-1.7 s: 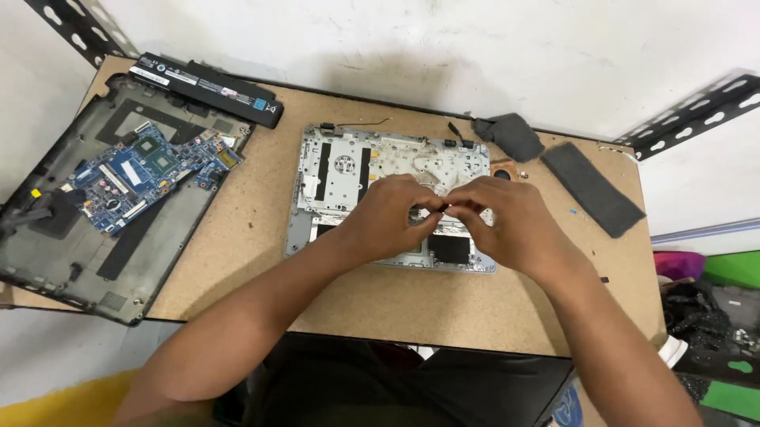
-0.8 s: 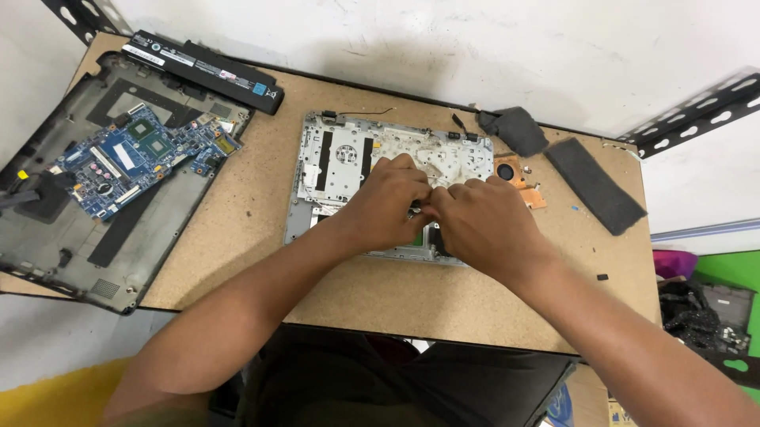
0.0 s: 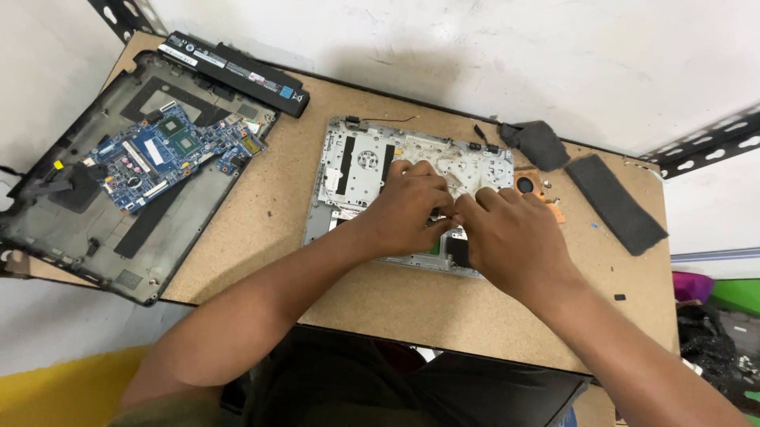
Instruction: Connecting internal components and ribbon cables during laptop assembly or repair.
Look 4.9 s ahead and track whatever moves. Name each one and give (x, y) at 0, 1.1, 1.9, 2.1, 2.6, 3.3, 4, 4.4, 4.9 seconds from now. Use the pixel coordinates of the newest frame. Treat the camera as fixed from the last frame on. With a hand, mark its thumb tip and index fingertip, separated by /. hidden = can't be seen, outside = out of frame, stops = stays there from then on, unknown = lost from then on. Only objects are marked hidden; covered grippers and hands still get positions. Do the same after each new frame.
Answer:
small black-handled screwdriver: hidden hidden (495, 203) (491, 226) (483, 244) hidden hidden hidden hidden
left hand: (451, 223)/(445, 222) (452, 222)/(451, 222) (452, 189)/(444, 189) (461, 207)/(449, 200) (454, 234)/(451, 227) (451, 240)/(459, 238) (451, 252)/(452, 256) (448, 249)/(450, 250) (438, 233)/(447, 242)
right hand: (470, 219)/(474, 220) (462, 212)/(466, 211) (506, 203)/(507, 203) (506, 235)/(500, 225) (500, 246)/(487, 240) (506, 258)/(470, 254) (483, 256)/(472, 259) (488, 255)/(483, 260) (490, 254)/(486, 256)

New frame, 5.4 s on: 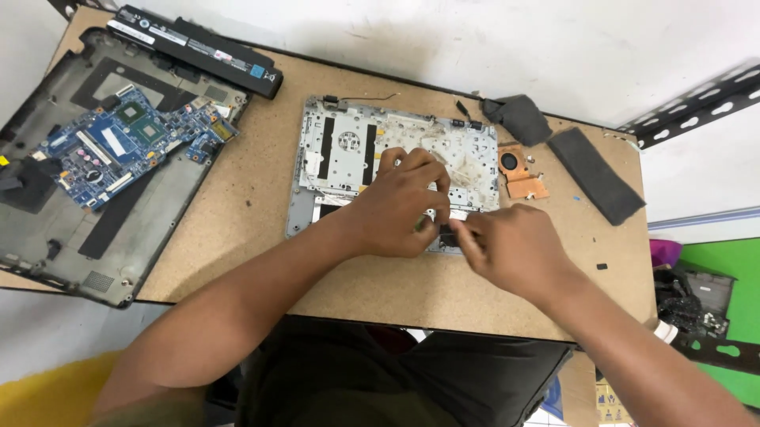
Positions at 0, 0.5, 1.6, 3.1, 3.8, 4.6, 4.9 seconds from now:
small black-handled screwdriver: hidden (501, 224) (535, 233) hidden hidden hidden hidden
left hand: (426, 218)/(437, 225) (447, 229)/(453, 216) (456, 211)/(462, 212) (363, 210)/(361, 193) (368, 209)/(368, 199) (370, 209)/(376, 205) (367, 210)/(377, 207)
right hand: (459, 225)/(484, 250) (506, 221)/(502, 231) (535, 231)/(532, 232) (392, 246)/(408, 234) (379, 213)/(383, 206) (382, 217)/(383, 211) (379, 216)/(375, 210)

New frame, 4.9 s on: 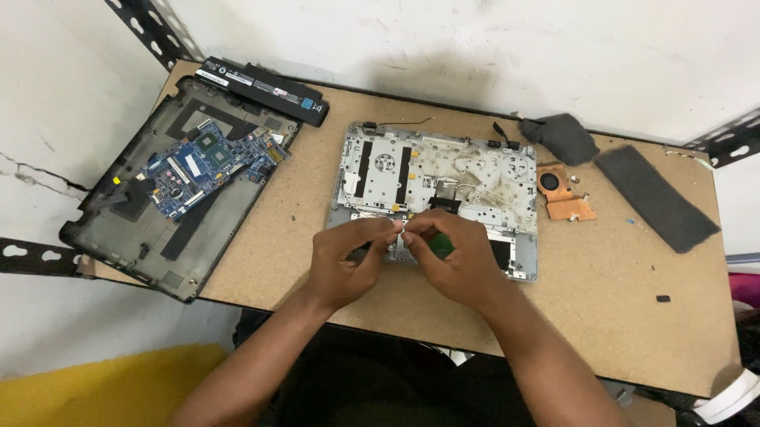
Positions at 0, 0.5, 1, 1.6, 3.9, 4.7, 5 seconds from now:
small black-handled screwdriver: hidden hidden hidden hidden (466, 214) (545, 221) (554, 237)
left hand: (393, 228)/(402, 225) (394, 232)/(405, 233) (394, 230)/(400, 228) (404, 232)/(399, 228) outside (244, 182)/(238, 125) (242, 182)/(249, 135)
right hand: (405, 234)/(402, 228) (403, 236)/(396, 226) (403, 236)/(394, 229) (391, 238)/(387, 241) (445, 218)/(454, 222) (545, 230)/(544, 215) (566, 184)/(573, 182)

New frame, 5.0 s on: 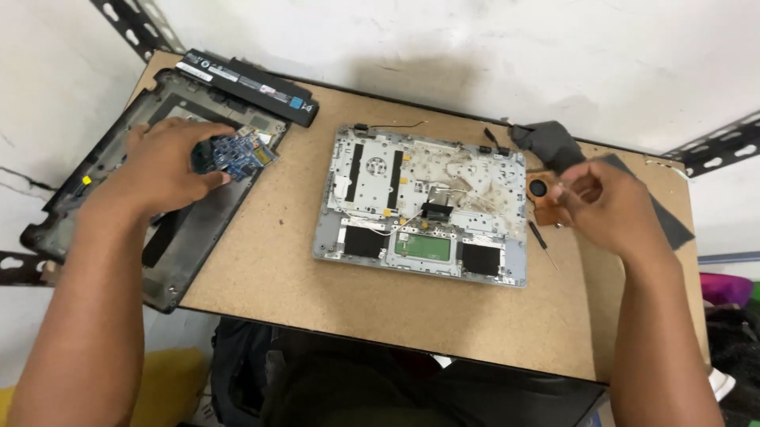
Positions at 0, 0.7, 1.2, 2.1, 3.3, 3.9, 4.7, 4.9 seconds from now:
blue laptop motherboard: (194, 159) (195, 159) (188, 158) (296, 178) (403, 188) (221, 164) (175, 177) (174, 177)
crumpled dark gray cloth: (550, 144) (545, 140) (559, 141) (576, 145) (569, 151) (570, 164) (562, 175) (562, 175)
left hand: (227, 183)/(235, 133) (222, 176)/(235, 135) (213, 177)/(220, 120) (332, 197)/(340, 131) (449, 207)/(453, 157) (267, 160)/(255, 143) (204, 159)/(166, 145) (205, 161)/(170, 126)
right hand: (556, 190)/(562, 188) (547, 156)/(563, 139) (568, 153)/(573, 136) (588, 158)/(592, 134) (581, 161)/(583, 148) (583, 173)/(575, 149) (584, 177)/(565, 164) (585, 179)/(565, 164)

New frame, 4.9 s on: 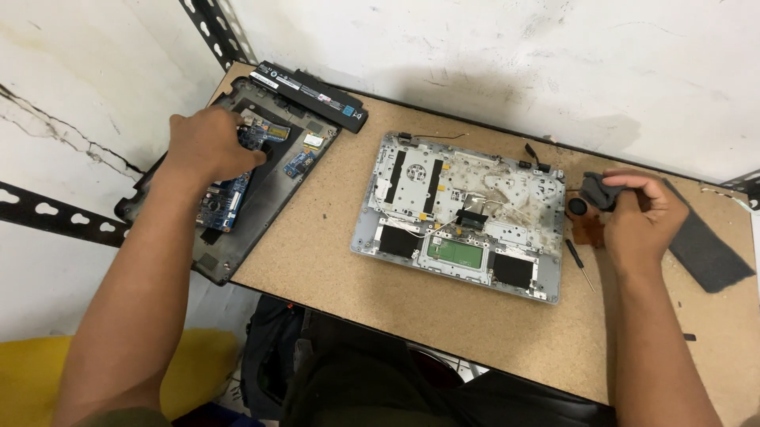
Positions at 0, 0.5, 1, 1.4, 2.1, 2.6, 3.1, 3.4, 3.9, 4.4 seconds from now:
blue laptop motherboard: (235, 167) (233, 170) (233, 171) (218, 170) stops
crumpled dark gray cloth: (601, 191) (598, 191) (597, 192) (597, 192) (599, 192) (599, 190) (603, 191) (600, 191) (606, 192) (575, 186)
small white-labeled wireless card: (313, 140) (313, 140) (313, 140) (313, 140) (315, 141) (315, 141) (332, 128) (455, 245) (576, 161) (535, 174)
left hand: (263, 155)/(237, 123) (264, 158)/(239, 123) (262, 159)/(240, 128) (297, 150)/(287, 112) (318, 144)/(300, 155) (312, 148)/(311, 141) (329, 135)/(323, 134) (459, 252)/(447, 253) (580, 169)/(557, 157) (537, 177)/(529, 165)
right hand: (627, 198)/(606, 180) (626, 198)/(605, 180) (625, 197)/(603, 180) (625, 200)/(604, 180) (630, 199)/(607, 179) (630, 196)/(606, 180) (631, 191)/(611, 176) (630, 191)/(606, 180) (630, 195)/(613, 185) (578, 184)/(591, 183)

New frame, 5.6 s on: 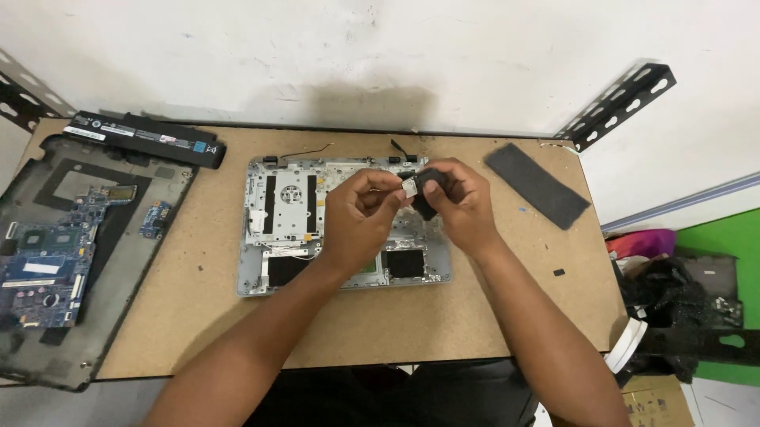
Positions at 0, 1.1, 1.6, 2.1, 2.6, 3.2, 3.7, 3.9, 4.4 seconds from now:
left hand: (401, 193)/(400, 182) (403, 195)/(399, 187) (406, 195)/(404, 194) (401, 193)/(399, 193) (400, 192)/(398, 191) (399, 193)/(395, 192) (402, 194)/(394, 196) (399, 192)/(391, 195) (401, 198)/(396, 200)
right hand: (427, 179)/(425, 170) (440, 163)/(428, 153) (418, 187)/(413, 184) (418, 183)/(413, 176) (430, 176)/(419, 177) (409, 191)/(409, 176) (424, 182)/(416, 175) (418, 183)/(416, 165) (419, 190)/(413, 184)

